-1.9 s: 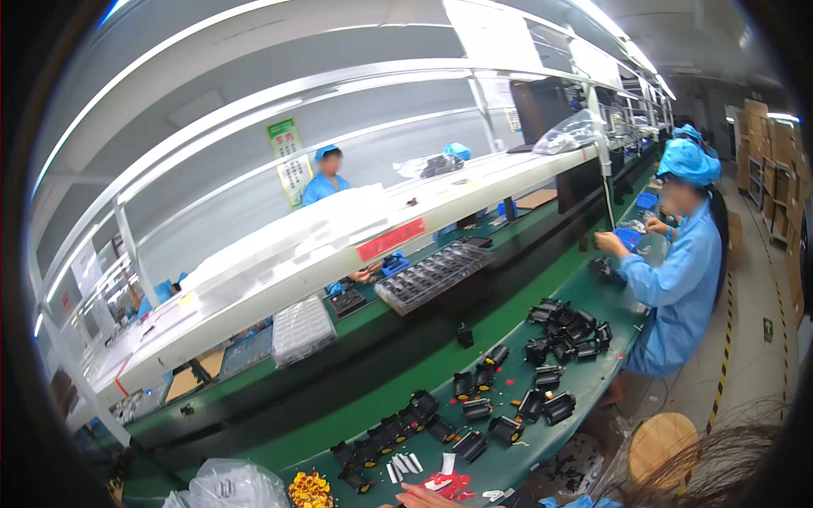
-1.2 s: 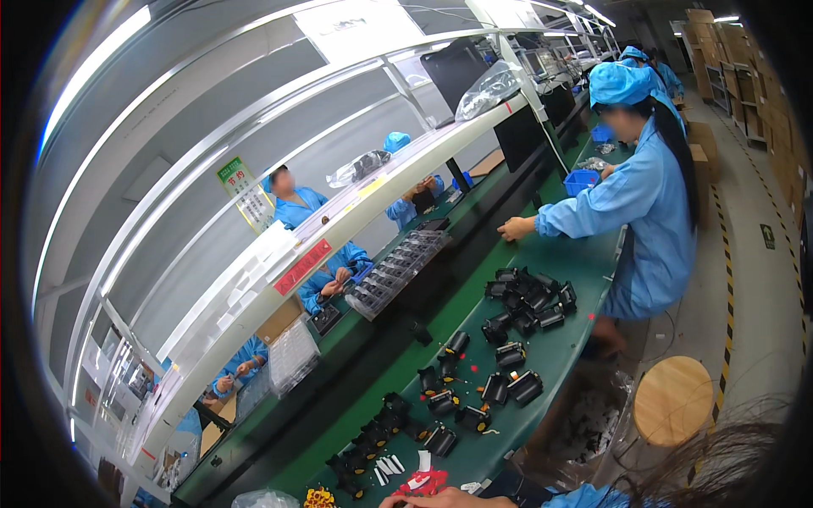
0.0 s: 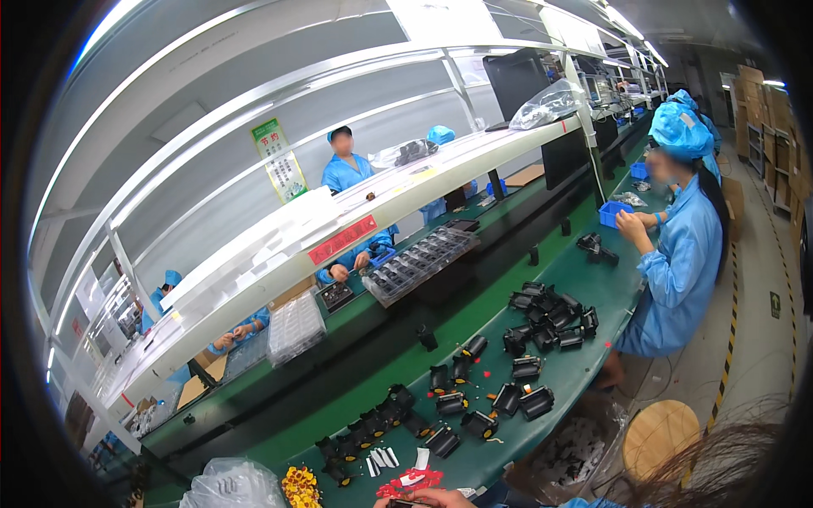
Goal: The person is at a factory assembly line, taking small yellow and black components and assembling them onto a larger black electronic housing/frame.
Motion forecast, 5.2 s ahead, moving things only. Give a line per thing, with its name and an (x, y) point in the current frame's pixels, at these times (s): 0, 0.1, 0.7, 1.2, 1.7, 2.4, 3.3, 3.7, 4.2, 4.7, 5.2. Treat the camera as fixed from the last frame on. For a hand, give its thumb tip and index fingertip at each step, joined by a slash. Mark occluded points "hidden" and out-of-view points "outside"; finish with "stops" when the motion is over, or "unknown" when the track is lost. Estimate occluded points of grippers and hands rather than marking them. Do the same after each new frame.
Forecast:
black plastic housing: (399, 504) (399, 504) (405, 503) (446, 460) (445, 453) (435, 484) (441, 472) (444, 482) outside stops
small black and silver bar component: hidden hidden hidden hidden hidden (254, 483) outside outside (385, 504) stops
left hand: outside/(399, 499) outside/(395, 497) outside/(398, 498) outside (233, 483)/(228, 480) (254, 493)/(253, 488) outside outside outside/(361, 501) stops
right hand: (418, 507)/(409, 502) outside/(410, 499) outside/(414, 496) (459, 459)/(456, 460) (457, 459)/(453, 459) (438, 482)/(433, 481) (447, 475)/(444, 475) (454, 477)/(453, 480) outside/(383, 501) outside/(389, 506) outside/(387, 507)

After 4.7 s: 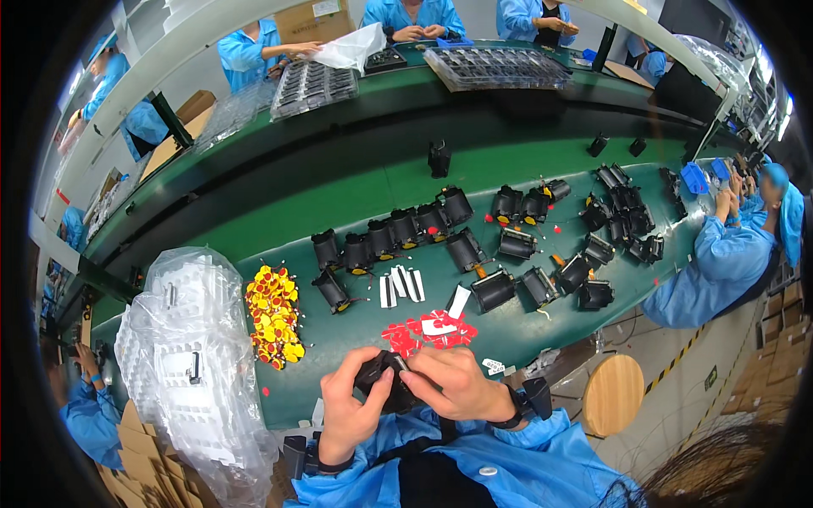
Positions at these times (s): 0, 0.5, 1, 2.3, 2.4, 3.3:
black plastic housing: (384, 378) (381, 386) (383, 395) (320, 176) (324, 194) (283, 210)
small black and silver bar component: (400, 363) (403, 372) (392, 381) hidden hidden hidden
left hand: (389, 372)/(379, 357) (393, 382)/(378, 367) (384, 389)/(377, 375) (340, 395)/(330, 385) (357, 403)/(351, 395) (287, 371)/(279, 367)
right hand: (406, 379)/(415, 374) (409, 384)/(417, 379) (400, 393)/(411, 388) (341, 175)/(345, 170) (338, 187)/(344, 180) (462, 390)/(462, 386)

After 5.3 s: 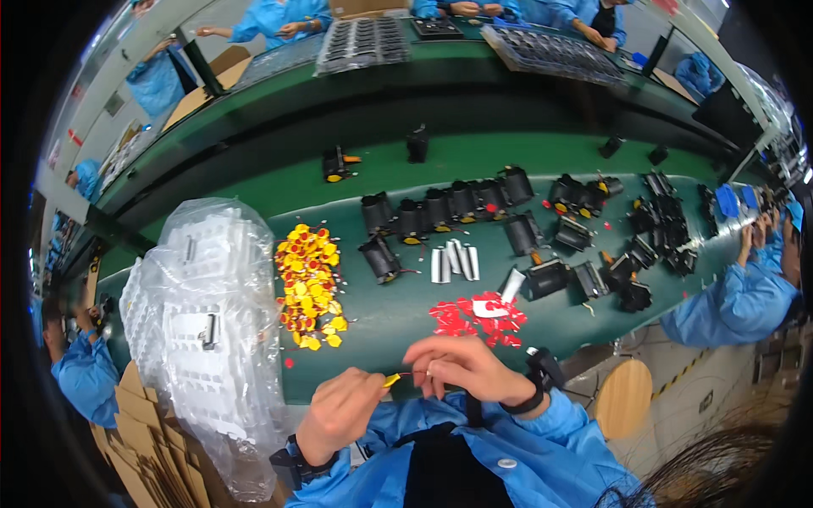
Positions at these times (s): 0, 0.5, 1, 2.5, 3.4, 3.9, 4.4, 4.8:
small yellow disc: (391, 380) (438, 372) (472, 388) (545, 352) (497, 332) (473, 351) (474, 380) hidden
black plastic housing: (417, 144) (417, 144) (417, 144) (417, 144) (466, 301) (471, 322) (488, 358) (437, 363)
left hand: (381, 389)/(379, 376) (432, 388)/(431, 379) (463, 396)/(466, 394) (501, 369)/(476, 365) (469, 332)/(458, 315) (476, 362)/(475, 341) (472, 381)/(468, 366) (449, 396)/(448, 383)
right hand: (427, 369)/(417, 359) (452, 372)/(445, 377) (486, 389)/(474, 394) (556, 355)/(550, 359) (509, 341)/(509, 333) (485, 352)/(492, 351) (473, 381)/(471, 316) (471, 374)/(460, 325)

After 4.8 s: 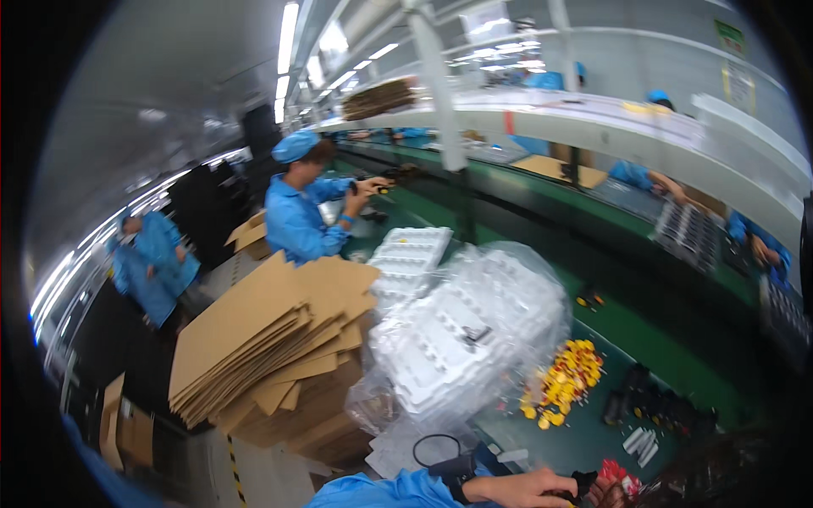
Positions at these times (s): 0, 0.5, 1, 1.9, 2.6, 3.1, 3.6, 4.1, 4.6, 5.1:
black plastic housing: (579, 486) (574, 503) outside (600, 446) stops
small yellow disc: hidden hidden hidden hidden hidden (566, 473) (581, 498) outside outside outside
black plastic housing: (735, 401) (735, 401) (735, 401) (735, 401) (735, 401) (735, 401) (735, 401) (735, 401) (735, 401) (715, 380)
left hand: outside/(568, 503) outside outside (503, 460)/(506, 446) (532, 421)/(529, 416) (551, 472)/(566, 468) (570, 500)/(572, 501) (573, 503)/(573, 499) outside/(603, 507) (711, 390)/(709, 374)
right hand: outside/(610, 479) outside/(590, 485) outside/(605, 502) outside/(592, 498) (571, 494)/(582, 481) (576, 479)/(577, 479) (591, 502)/outside outside outside outside

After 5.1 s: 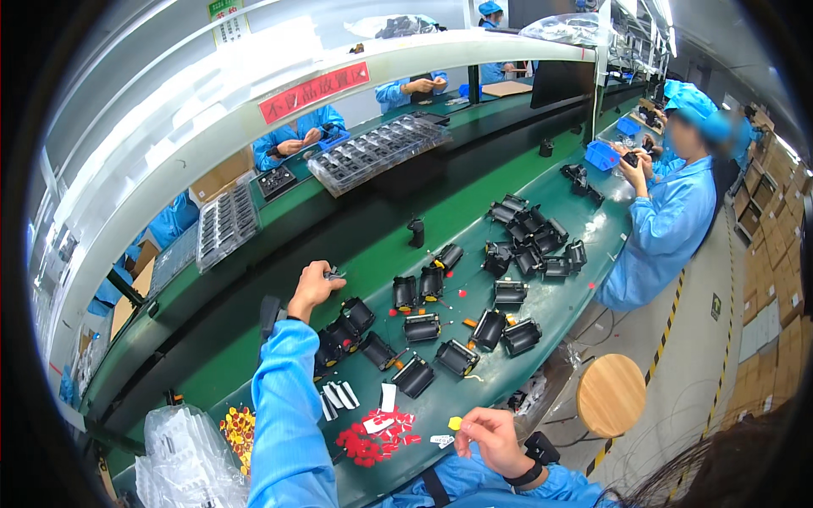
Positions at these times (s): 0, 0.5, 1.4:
small yellow disc: (455, 423) (372, 452) (365, 492)
black plastic housing: (330, 277) (344, 440) (350, 473)
left hand: (342, 281)/(326, 278) (366, 459)/(348, 442) (372, 499)/(364, 486)
right hand: (465, 427)/(460, 434) (384, 455)/(380, 447) (377, 492)/(348, 453)

